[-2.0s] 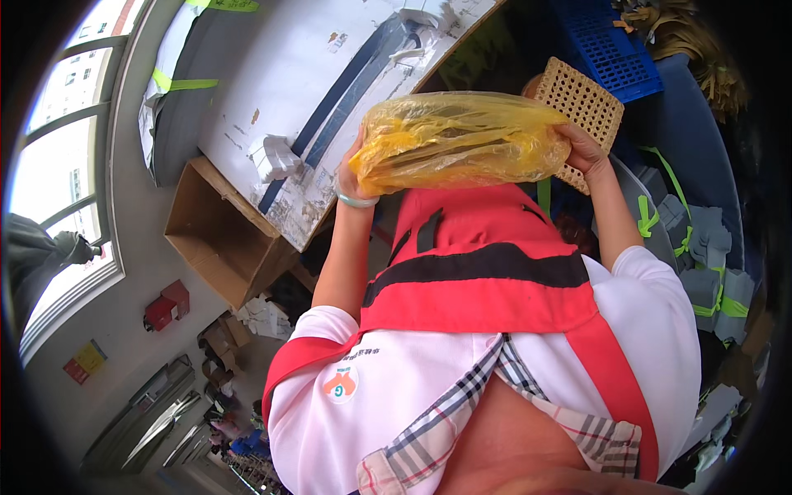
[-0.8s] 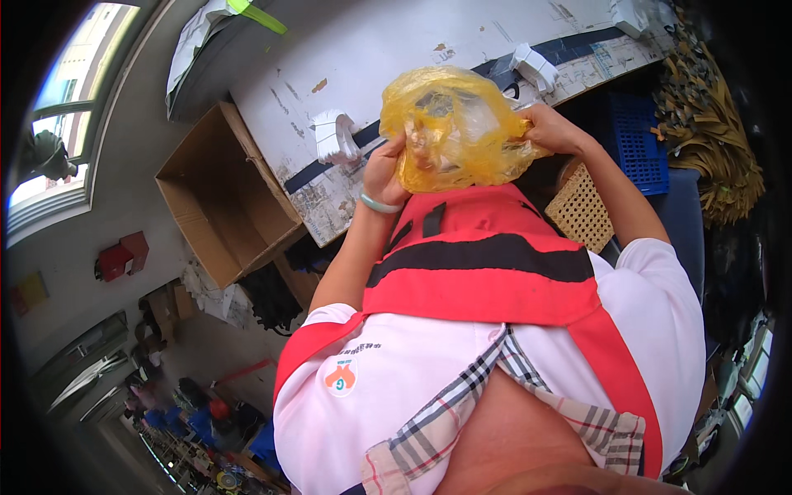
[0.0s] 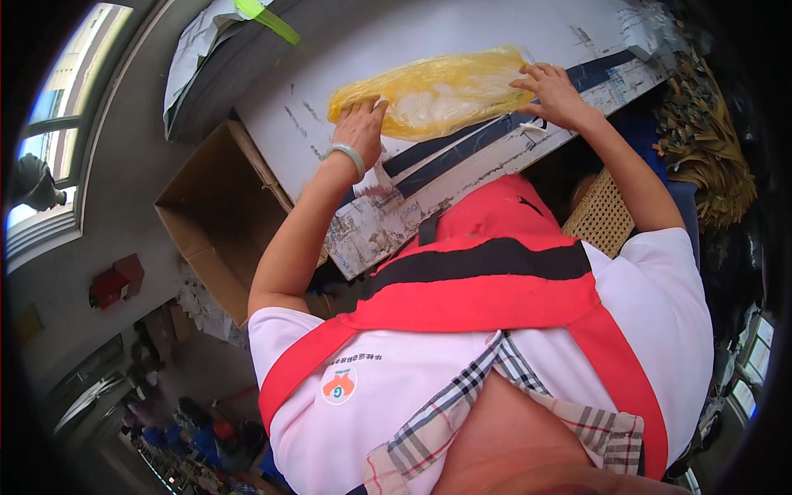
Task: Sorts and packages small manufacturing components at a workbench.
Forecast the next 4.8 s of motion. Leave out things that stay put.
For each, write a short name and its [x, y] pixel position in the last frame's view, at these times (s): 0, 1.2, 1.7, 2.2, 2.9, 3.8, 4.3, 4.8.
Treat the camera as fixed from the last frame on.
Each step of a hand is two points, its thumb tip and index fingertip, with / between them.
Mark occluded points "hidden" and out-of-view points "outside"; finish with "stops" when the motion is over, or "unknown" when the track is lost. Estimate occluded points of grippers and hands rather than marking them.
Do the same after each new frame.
yellow plastic bag: [431, 94] [479, 4] [497, 50] [505, 51] [504, 54] [497, 70] [493, 81] [480, 90]
stack of white labels: [564, 98] [564, 98] [564, 98] [548, 91] [551, 67] [466, 89] [433, 69] [436, 61]
left hand: [370, 126]/[386, 102] [399, 85]/[393, 86] [388, 73]/[385, 75] [412, 97]/[403, 98] [425, 112]/[423, 112] [423, 120]/[421, 120] [437, 130]/[435, 129] [428, 127]/[427, 128]
right hand: [526, 108]/[518, 84] [493, 69]/[494, 69] [512, 35]/[500, 28] [546, 102]/[548, 69] [543, 68]/[547, 37] [466, 98]/[452, 67] [429, 74]/[417, 39] [435, 64]/[426, 34]

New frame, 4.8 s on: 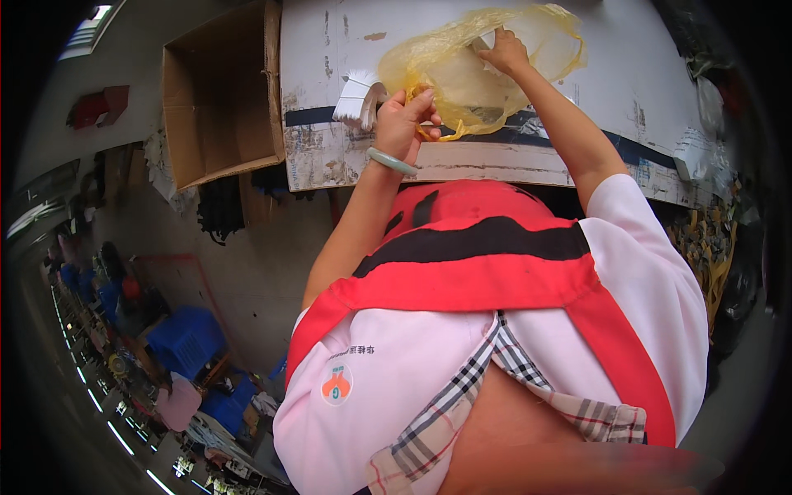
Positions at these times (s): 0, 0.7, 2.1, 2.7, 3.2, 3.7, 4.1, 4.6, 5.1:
yellow plastic bag: [470, 69] [415, 37] [415, 37] [415, 37] [415, 37] [415, 37] [435, 43] [448, 34] [460, 37]
thick stack of white labels: [359, 99] [367, 97] [354, 111] [475, 25] [477, 48] [474, 54] [467, 53] [452, 53] hidden
small stack of white labels: hidden hidden hidden [368, 113] [368, 113] [372, 112] [371, 99] [426, 107] [454, 35]
left hand: [428, 92]/[427, 93] [343, 81]/[358, 92] [363, 133]/[355, 120] [386, 142]/[381, 126] [412, 139]/[415, 126] [388, 134]/[379, 126] [388, 102]/[362, 109] [425, 124]/[420, 90] [453, 73]/[449, 63]
right hand: [481, 49]/[492, 20] [362, 110]/[385, 101] [372, 131]/[365, 97] [485, 66]/[488, 17] [458, 64]/[466, 40] [444, 79]/[447, 56] [461, 57]/[454, 45] [433, 108]/[431, 69] [450, 49]/[463, 18]

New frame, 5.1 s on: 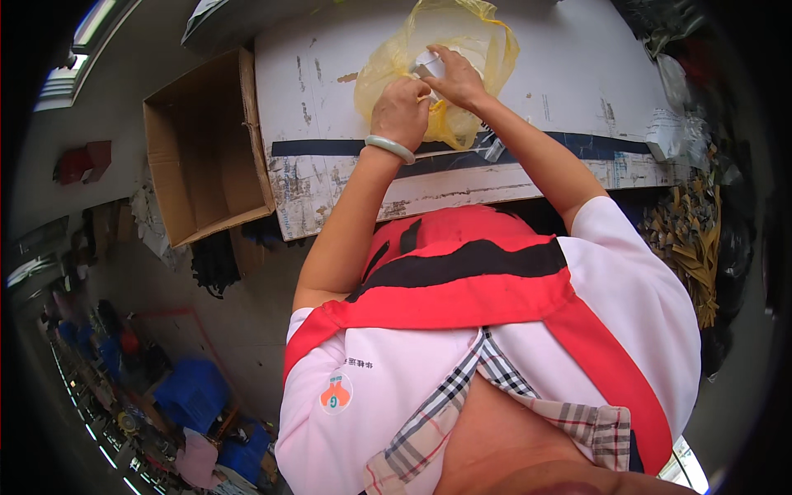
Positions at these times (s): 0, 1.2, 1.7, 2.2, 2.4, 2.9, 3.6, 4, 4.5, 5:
yellow plastic bag: [436, 68] [448, 88] [414, 60] stops
empty clear bag with black logo: [493, 145] [493, 145] [493, 145] [545, 125] [539, 144] [566, 134] [733, 154] [719, 144] [719, 135] hidden
small white paper scrap: hidden hidden [525, 131] [567, 130] [550, 136] [575, 138] [734, 166] [721, 160] [722, 143] [706, 153]
left hand: [432, 105]/[428, 95] [468, 22]/[472, 9] [484, 180]/[481, 154] [528, 137]/[525, 139] [518, 144]/[514, 145] [537, 125]/[535, 123] [620, 121]/[618, 117] [617, 107]/[620, 88] [617, 102]/[614, 89] [609, 107]/[609, 90]
right hand: [425, 79]/[434, 47] [456, 54]/[445, 31] [518, 137]/[527, 133] [565, 127]/[557, 129] [556, 141]/[547, 145] [575, 143]/[572, 143] [730, 167]/[730, 166] [719, 155]/[720, 154] [724, 147]/[724, 146] [708, 156]/[708, 155]

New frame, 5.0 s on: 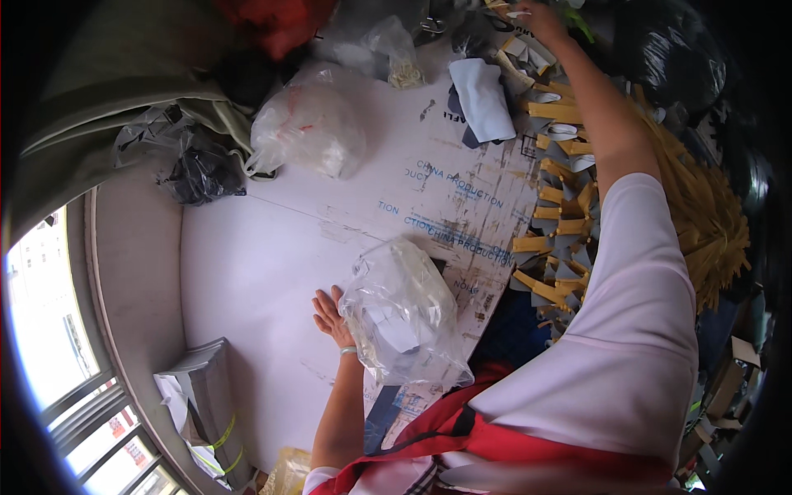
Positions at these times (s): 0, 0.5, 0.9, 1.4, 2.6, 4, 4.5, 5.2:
small white paper scrap: [515, 12] [553, 17] hidden hidden hidden hidden hidden hidden
clear bag of white labels: [401, 312] [401, 312] [401, 312] [401, 312] [401, 312] [401, 312] [401, 312] [388, 339]
light and dark blue cloth pieces: [480, 100] [480, 100] [480, 100] [480, 100] [480, 100] [475, 128] [502, 118] [502, 118]
small yellowish paper tag: hidden hidden hidden [517, 70] [526, 36] hidden hidden hidden
right hand: [524, 13]/[521, 9] [549, 24]/[548, 24] [541, 35]/[546, 35] [534, 82]/[530, 78] [549, 52]/[549, 46] [488, 119]/[463, 90] [462, 217]/[396, 187] [420, 325]/[396, 289]

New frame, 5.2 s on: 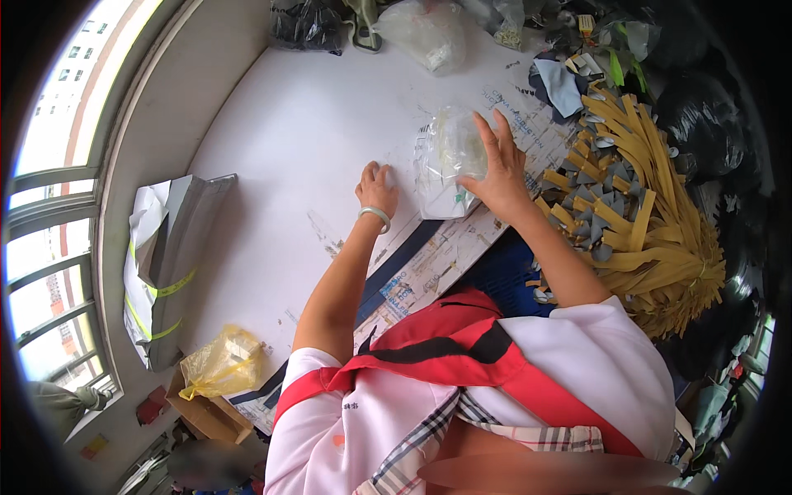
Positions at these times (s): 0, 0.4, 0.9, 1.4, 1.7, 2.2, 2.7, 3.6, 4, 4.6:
yellow plastic bag: [226, 363] [226, 363] [226, 363] [226, 363] [226, 363] [231, 345] [215, 375] [198, 387] [267, 346] [322, 298]
clear bag of white labels: [450, 161] [469, 133] [493, 29] [504, 32] stops
left hand: [397, 186]/[387, 165] [384, 263]/[384, 253] [379, 278]/[379, 265] [296, 315]/[285, 310] [205, 372]/[192, 397] [199, 367]/[193, 363] [183, 398]/[183, 392] [175, 429]/[173, 421] [232, 352]/[227, 341] [287, 295]/[293, 312]
right hand: [467, 176]/[475, 122] [485, 111]/[483, 107] [505, 9]/[503, 8] [458, 109]/[450, 94] [395, 199]/[380, 192] [372, 269]/[363, 266] [211, 363]/[196, 361] [165, 392]/[166, 385] [206, 377]/[206, 372] [312, 323]/[290, 298]

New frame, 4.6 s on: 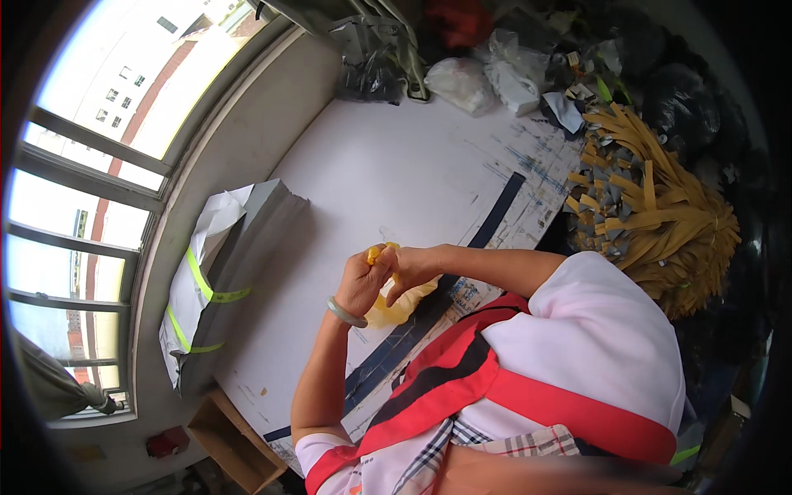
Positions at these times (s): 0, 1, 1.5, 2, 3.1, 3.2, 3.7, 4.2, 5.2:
yellow plastic bag: [398, 291] [453, 66] [457, 4] [474, 8] [474, 18] hidden hidden hidden hidden
left hand: [389, 246]/[389, 270] [406, 271]/[373, 257] [406, 281]/[370, 264] unknown
right hand: [393, 305]/[372, 284] [443, 27]/[439, 28] outside outside outside outside [430, 88]/[418, 81] [438, 145]/[426, 134] [442, 291]/[432, 281]

